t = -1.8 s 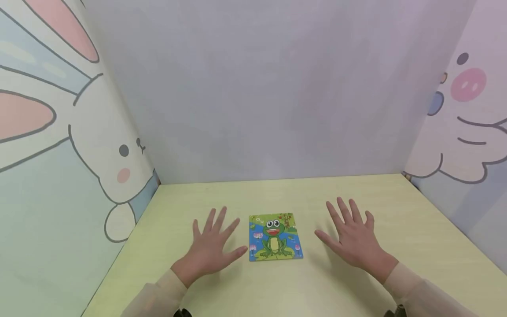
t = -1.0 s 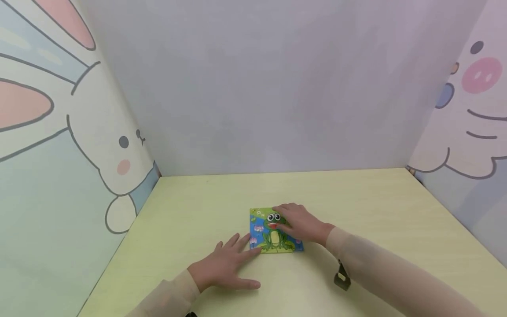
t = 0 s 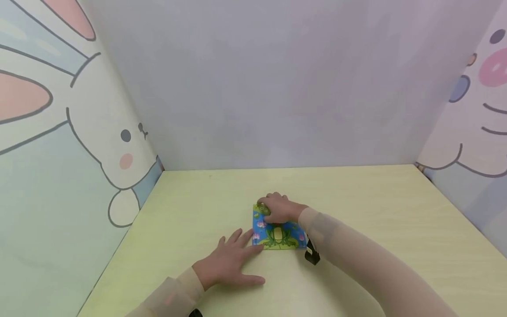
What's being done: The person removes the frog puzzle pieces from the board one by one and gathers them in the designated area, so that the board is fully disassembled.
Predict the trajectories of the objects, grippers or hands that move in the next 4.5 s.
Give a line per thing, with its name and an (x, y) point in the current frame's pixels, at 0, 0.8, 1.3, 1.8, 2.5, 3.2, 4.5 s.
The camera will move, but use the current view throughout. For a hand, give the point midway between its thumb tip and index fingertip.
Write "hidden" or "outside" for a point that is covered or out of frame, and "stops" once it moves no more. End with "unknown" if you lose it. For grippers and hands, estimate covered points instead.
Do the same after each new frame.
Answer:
green and blue corner puzzle piece: (261, 211) (260, 211) (260, 210) (260, 211) (262, 210) (300, 207) hidden
right hand: (260, 214) (259, 213) (259, 214) (260, 216) (262, 209) (300, 201) (293, 209)

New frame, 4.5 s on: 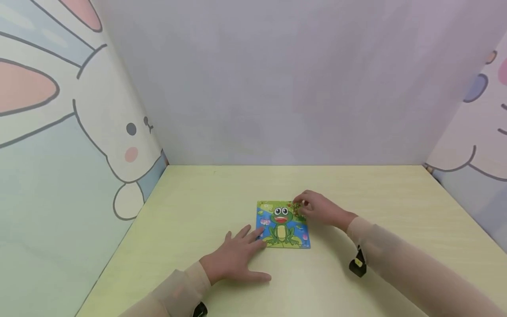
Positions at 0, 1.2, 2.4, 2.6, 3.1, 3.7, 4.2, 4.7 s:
left hand: (269, 264) (270, 264) (269, 264) (271, 263) (284, 255) stops
right hand: (298, 208) (273, 217) (276, 208) (277, 207) (278, 206) (278, 207) (277, 207) (278, 203)

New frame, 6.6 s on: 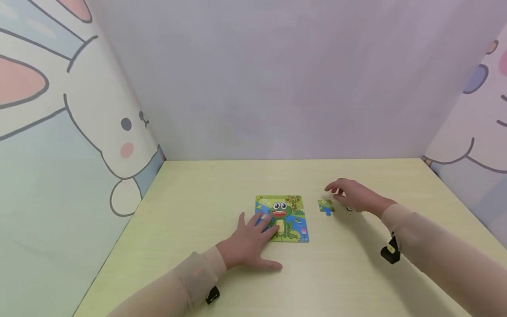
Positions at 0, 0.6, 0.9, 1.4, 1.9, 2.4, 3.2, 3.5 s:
tree corner puzzle piece: (295, 203) (295, 203) (294, 204) (294, 204) (294, 204) (297, 200) (365, 200) (381, 206)
right hand: (332, 197) (291, 212) (290, 213) (291, 214) (291, 213) (291, 202) (365, 195) (387, 200)

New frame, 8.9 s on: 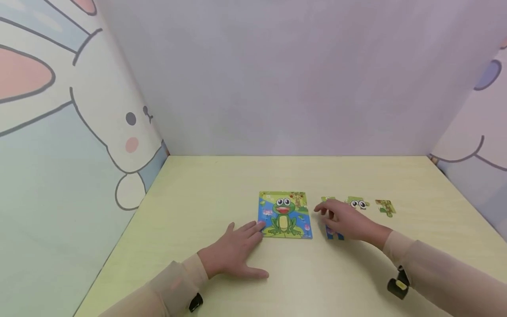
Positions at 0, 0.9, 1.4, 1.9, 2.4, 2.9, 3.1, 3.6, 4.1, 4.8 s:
left hand: (264, 262) (265, 260) (265, 260) (265, 260) (265, 261) (264, 261) (265, 260) (274, 258) stops
right hand: (320, 219) (279, 210) stops

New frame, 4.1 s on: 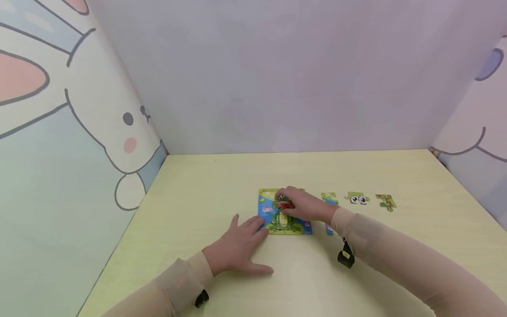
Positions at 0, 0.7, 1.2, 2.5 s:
left hand: (271, 254) (273, 253) (281, 254) (283, 257)

